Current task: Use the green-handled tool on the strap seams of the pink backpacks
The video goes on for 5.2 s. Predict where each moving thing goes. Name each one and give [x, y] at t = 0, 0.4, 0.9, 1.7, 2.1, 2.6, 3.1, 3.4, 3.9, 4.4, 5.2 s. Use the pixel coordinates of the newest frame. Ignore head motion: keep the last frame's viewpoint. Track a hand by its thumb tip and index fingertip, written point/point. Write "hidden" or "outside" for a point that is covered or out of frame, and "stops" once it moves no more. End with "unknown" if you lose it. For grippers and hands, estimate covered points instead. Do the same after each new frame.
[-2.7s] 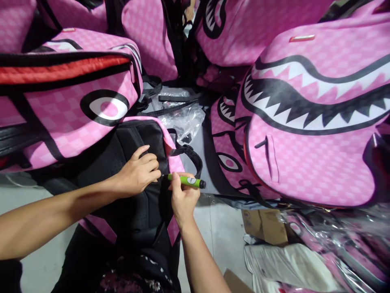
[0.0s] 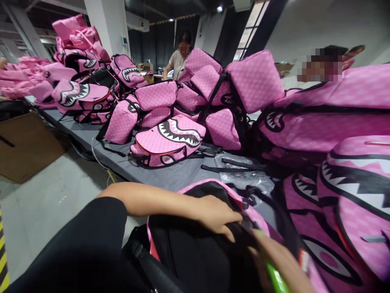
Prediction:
green-handled tool: hidden [255, 254] [258, 270] [245, 243] [242, 238] [235, 234] [235, 236] [236, 236] [232, 231] [229, 232] [220, 225]
pink backpack with black back panel: [210, 244] [217, 250] [231, 264] [220, 250] [216, 243] [213, 240] [213, 240] [214, 240] [212, 239] [222, 249] [227, 256]
left hand: [242, 245]/[237, 228] [234, 217]/[236, 207] [221, 222]/[258, 202] [221, 210]/[243, 200] [222, 209]/[242, 200] [222, 209]/[242, 201] [222, 206]/[242, 200] [223, 206]/[242, 200] [223, 205]/[241, 199] [202, 212]/[231, 187] [197, 200]/[228, 189]

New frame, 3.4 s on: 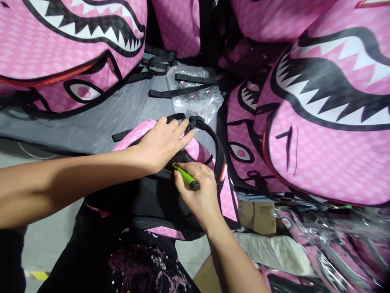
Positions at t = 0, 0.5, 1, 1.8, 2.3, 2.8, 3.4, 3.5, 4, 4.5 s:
green-handled tool: [185, 177] [182, 174] [178, 177] [168, 173] [170, 172] [169, 171] [161, 168] [163, 168] [167, 170] [168, 171]
pink backpack with black back panel: [163, 187] [162, 187] [171, 195] [176, 197] [173, 195] [172, 189] [167, 187] [167, 187] [168, 189] [170, 190]
left hand: [173, 146]/[194, 130] [172, 145]/[193, 130] [149, 163]/[181, 118] [140, 150]/[178, 122] [138, 145]/[176, 118] [144, 145]/[176, 114] [143, 144]/[175, 114] [143, 144]/[174, 115] [142, 143]/[173, 117] [139, 141]/[172, 117]
right hand: [176, 171]/[173, 167] [174, 169]/[171, 165] [169, 172]/[165, 167] [160, 171]/[158, 164] [161, 168]/[162, 163] [159, 171]/[152, 164] [159, 169]/[148, 164] [159, 170]/[148, 165] [159, 170]/[153, 163] [156, 168]/[151, 161]

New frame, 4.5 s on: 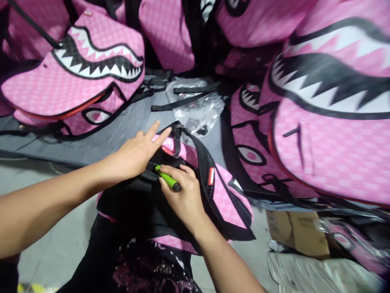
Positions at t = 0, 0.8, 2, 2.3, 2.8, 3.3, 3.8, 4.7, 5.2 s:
green-handled tool: [168, 178] hidden [194, 168] [165, 175] [149, 177] [142, 169] [136, 161] [140, 178] [258, 200]
pink backpack with black back panel: [172, 197] [169, 195] [170, 202] [168, 203] [168, 207] [171, 205] [166, 201] [162, 202] [157, 197]
left hand: [141, 153]/[168, 129] [141, 155]/[166, 132] [149, 181]/[151, 171] [140, 181]/[126, 154] [135, 179]/[119, 150] [131, 177]/[122, 156] [131, 177]/[122, 157] [131, 175]/[117, 150] [132, 173]/[122, 148]

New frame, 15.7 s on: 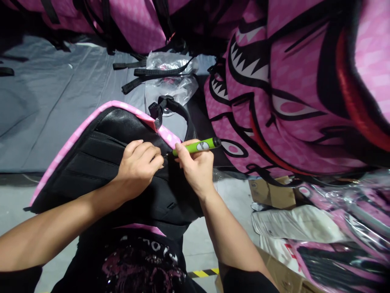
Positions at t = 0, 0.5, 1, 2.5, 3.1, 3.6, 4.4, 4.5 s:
green-handled tool: [197, 146] [197, 145] [197, 147] [167, 187] [164, 161] [157, 160] [153, 157] [157, 158]
pink backpack with black back panel: [123, 169] [124, 169] [124, 168] [137, 196] [134, 188] [132, 184] [130, 179] [130, 180]
left hand: [163, 161]/[160, 160] [163, 161]/[159, 161] [162, 161]/[158, 159] [135, 155]/[160, 108] [138, 146]/[161, 109] [139, 143]/[156, 107] [138, 136]/[165, 106] [138, 136]/[165, 105]
right hand: [176, 144]/[177, 151] [177, 143]/[178, 150] [176, 144]/[178, 150] [153, 184]/[147, 165] [149, 158]/[148, 156] [149, 161]/[141, 158] [147, 160]/[138, 154] [147, 160]/[138, 154]

